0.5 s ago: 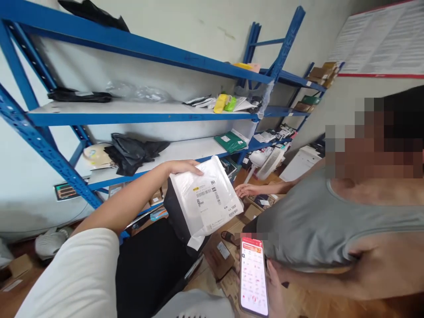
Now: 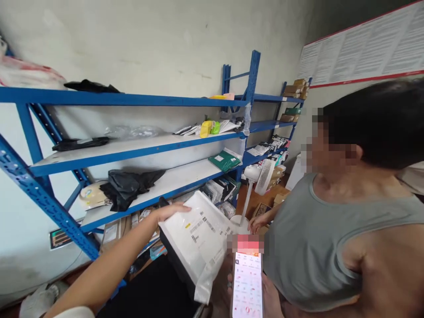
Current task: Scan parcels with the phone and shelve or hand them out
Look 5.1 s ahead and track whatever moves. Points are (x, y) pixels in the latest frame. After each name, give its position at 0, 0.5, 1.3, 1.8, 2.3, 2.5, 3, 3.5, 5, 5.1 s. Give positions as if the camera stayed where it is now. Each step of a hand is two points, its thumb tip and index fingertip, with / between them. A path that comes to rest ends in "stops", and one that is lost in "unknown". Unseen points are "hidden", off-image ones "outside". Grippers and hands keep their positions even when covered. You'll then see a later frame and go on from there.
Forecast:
smartphone: (247, 283) (253, 251) (222, 170) (213, 147) (185, 142) stops
large white padded mailer: (199, 238) (226, 216) hidden hidden (177, 127) (177, 125) (177, 127) (208, 122) (255, 117) (253, 118)
left hand: (192, 211)/(194, 212) (203, 202)/(216, 203) unknown
right hand: (257, 272)/(236, 270) (257, 240)/(242, 242) unknown

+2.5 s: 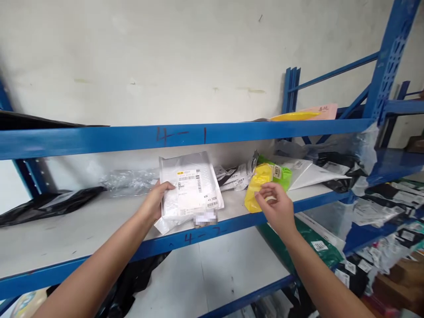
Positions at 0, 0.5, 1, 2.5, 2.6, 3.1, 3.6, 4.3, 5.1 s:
large white padded mailer: (189, 188) (190, 188) (282, 191) outside outside outside outside outside (346, 160)
yellow plastic parcel: (258, 186) (269, 181) hidden (274, 183) stops
right hand: (254, 194)/(260, 187) (262, 191)/(285, 175) (337, 221)/(314, 196) outside outside outside outside outside (361, 160)/(354, 163)

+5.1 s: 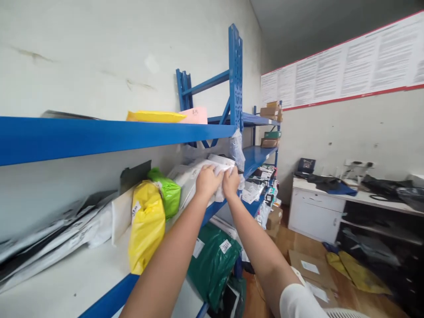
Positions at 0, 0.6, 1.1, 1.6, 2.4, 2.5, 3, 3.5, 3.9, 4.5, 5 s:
large white padded mailer: (219, 168) (222, 173) (222, 177) stops
yellow plastic parcel: (146, 225) (146, 225) (146, 225) (161, 213) (150, 216) (150, 216) (150, 216) (182, 205) (166, 197) (164, 210) (165, 207)
lime green plastic parcel: (167, 194) (167, 194) (167, 194) (174, 184) (134, 226) stops
small white mailer: hidden hidden hidden (85, 229) (85, 223) (89, 220) (114, 213) (127, 224) (127, 224) (127, 224) (135, 210)
black plastic mailer: hidden hidden (44, 246) (44, 246) (58, 241) (60, 241) (65, 257) (82, 254) (88, 252) (70, 274) (70, 274)
small white printed mailer: hidden hidden (6, 252) (6, 252) (10, 239) (7, 240) outside (57, 244) (66, 242) (55, 257) (68, 244)
left hand: (214, 169)/(213, 165) (195, 185)/(194, 181) (193, 231)/(192, 211) (148, 235)/(147, 217) (81, 238)/(92, 208) (81, 239)/(92, 210) (92, 234)/(95, 199) (99, 264)/(90, 219) (95, 259)/(88, 225) (29, 293)/(55, 247) (48, 294)/(59, 245)
right hand: (229, 166)/(227, 168) (220, 179)/(233, 164) (189, 184)/(194, 169) (173, 189)/(176, 183) (93, 238)/(102, 200) (98, 232)/(110, 202) (133, 214)/(132, 209) (184, 225)/(207, 201) (152, 216)/(175, 201) (160, 194)/(175, 175) (132, 214)/(142, 192)

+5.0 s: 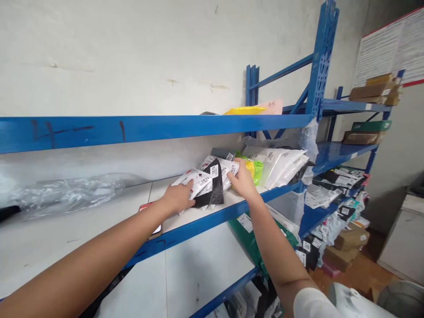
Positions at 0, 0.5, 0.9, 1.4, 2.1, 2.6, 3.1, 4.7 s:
smartphone: (152, 225) (152, 225) (152, 225) (152, 225) (152, 225) (152, 225) (152, 225) outside
small white mailer: (229, 171) (213, 190) (210, 196) (210, 196) (223, 171) (223, 177) (223, 177) hidden
black plastic mailer: (212, 187) (215, 174) (202, 177) (203, 190) (211, 188) (213, 183) (214, 184) hidden
small white printed mailer: (194, 183) (206, 171) (193, 167) (197, 180) (201, 174) (203, 172) (204, 173) hidden
left hand: (195, 199)/(192, 182) (214, 178)/(202, 174) (194, 173)/(192, 172) (208, 189)/(196, 179) (218, 196)/(201, 172) (214, 188)/(202, 173) (214, 191)/(203, 174) (259, 288)/(261, 271)
right hand: (229, 172)/(233, 161) (223, 185)/(222, 176) (216, 175)/(216, 171) (187, 215)/(191, 220) (226, 175)/(222, 169) (232, 175)/(234, 167) (230, 168)/(229, 169) outside

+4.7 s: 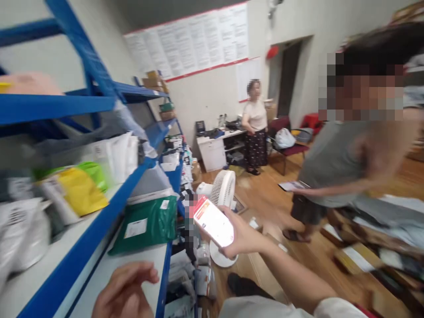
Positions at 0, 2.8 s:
smartphone: (213, 223) outside
left hand: (135, 274)/(136, 258) (332, 178)/(327, 182)
right hand: (222, 257)/(213, 212) outside

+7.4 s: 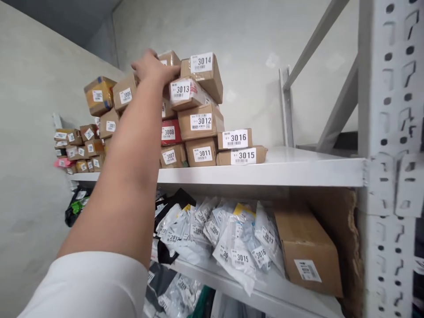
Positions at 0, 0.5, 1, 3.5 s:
small cardboard box: (167, 64) outside hidden hidden

